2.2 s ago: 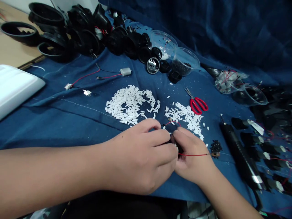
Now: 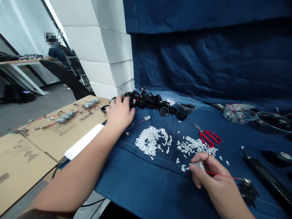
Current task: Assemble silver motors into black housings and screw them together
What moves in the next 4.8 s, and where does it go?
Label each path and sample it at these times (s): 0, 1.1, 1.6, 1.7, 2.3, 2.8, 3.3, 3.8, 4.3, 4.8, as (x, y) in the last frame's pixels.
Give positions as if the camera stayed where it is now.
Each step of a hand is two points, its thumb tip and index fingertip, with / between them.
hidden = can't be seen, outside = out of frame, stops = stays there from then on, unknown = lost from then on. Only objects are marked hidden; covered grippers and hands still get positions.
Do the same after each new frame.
silver motor with red and black wires: (198, 166) (198, 160) (198, 156) (196, 156) (187, 157) (184, 159) (187, 163) (189, 154) hidden hidden
black cone-shaped housing: hidden (151, 116) (174, 146) (175, 147) (175, 152) (174, 153) (178, 158) (175, 157) (186, 182) (187, 189)
left hand: (134, 108)/(129, 99) (151, 117)/(152, 114) (175, 140)/(185, 144) (176, 141)/(186, 140) (182, 142)/(183, 146) (172, 139)/(185, 148) (177, 149)/(190, 148) (187, 182)/(184, 144) (205, 214)/(204, 174) (202, 203)/(209, 188)
right hand: (188, 165)/(190, 164) (196, 155)/(192, 156) (197, 160)/(197, 151) (194, 159)/(196, 151) (188, 165)/(188, 154) (186, 165)/(187, 156) (186, 170)/(189, 160) (207, 160)/(203, 154) (184, 179)/(181, 172) (185, 181)/(178, 175)

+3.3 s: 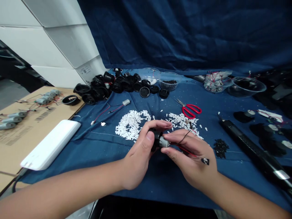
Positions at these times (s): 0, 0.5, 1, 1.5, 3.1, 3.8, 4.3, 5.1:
silver motor with red and black wires: (164, 142) (165, 134) hidden hidden hidden hidden hidden hidden
black cone-shaped housing: (155, 139) (149, 140) (160, 161) (161, 167) (190, 172) (200, 174) (199, 170) (199, 170)
black electric screwdriver: (254, 150) (254, 150) (254, 150) (254, 150) (254, 150) (254, 150) (263, 154) outside
left hand: (151, 131)/(166, 127) (163, 162)/(156, 125) (179, 190)/(178, 152) (177, 179)/(182, 166) (185, 176)/(207, 163) (184, 192)/(221, 174) (240, 138)/(249, 137) (233, 129)/(224, 130)
right hand: (163, 150)/(165, 140) (185, 134)/(181, 129) (164, 157)/(159, 152) (164, 160)/(156, 156) unknown

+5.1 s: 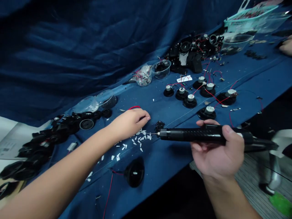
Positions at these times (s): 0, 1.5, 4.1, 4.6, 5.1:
black electric screwdriver: (205, 135) (186, 146) (198, 170) (188, 137) (196, 139)
left hand: (150, 118)/(151, 120) (129, 160)/(125, 147) (142, 195)/(141, 162) (142, 181)/(140, 158) (143, 189)/(139, 155)
right hand: (227, 127)/(206, 123) (198, 140)/(188, 133) (226, 173)/(203, 153) (184, 136)/(184, 124) (212, 136)/(205, 128)

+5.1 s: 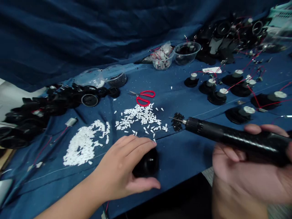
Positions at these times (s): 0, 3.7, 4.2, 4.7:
black electric screwdriver: (237, 140) hidden hidden (229, 165)
left hand: (159, 185)/(157, 145) (160, 188)/(160, 151) (160, 186)/(158, 151) (159, 186)/(157, 150)

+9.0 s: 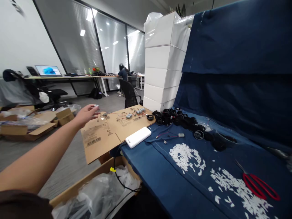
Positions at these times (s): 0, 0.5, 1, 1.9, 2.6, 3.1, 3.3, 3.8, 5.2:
silver motor with red and black wires: (96, 107) (119, 85) (225, 179) (260, 187) (251, 185) (245, 195) (233, 206) (230, 212) (225, 209)
left hand: (101, 108)/(100, 107) (123, 88)/(123, 86) (212, 176)/(227, 183) unknown

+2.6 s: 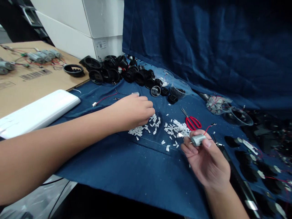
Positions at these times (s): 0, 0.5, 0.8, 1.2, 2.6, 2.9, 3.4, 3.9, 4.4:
silver motor with red and black wires: (198, 139) (191, 149) (179, 159) (176, 165) (173, 166) (173, 167) (172, 169) (173, 166) (178, 167)
left hand: (147, 119)/(144, 119) (158, 166)/(155, 164) (160, 164)/(158, 166) (159, 162)/(160, 163) (158, 165)/(158, 165) (160, 164)/(158, 166) (154, 165)/(160, 167) (164, 163)/(160, 166) (171, 171)/(178, 170)
right hand: (203, 139)/(196, 134) (194, 147)/(189, 143) (179, 161)/(179, 154) (174, 171)/(175, 160) (167, 171)/(171, 163) (166, 171)/(169, 166) (164, 169)/(170, 167) (166, 171)/(170, 166) (173, 175)/(175, 167)

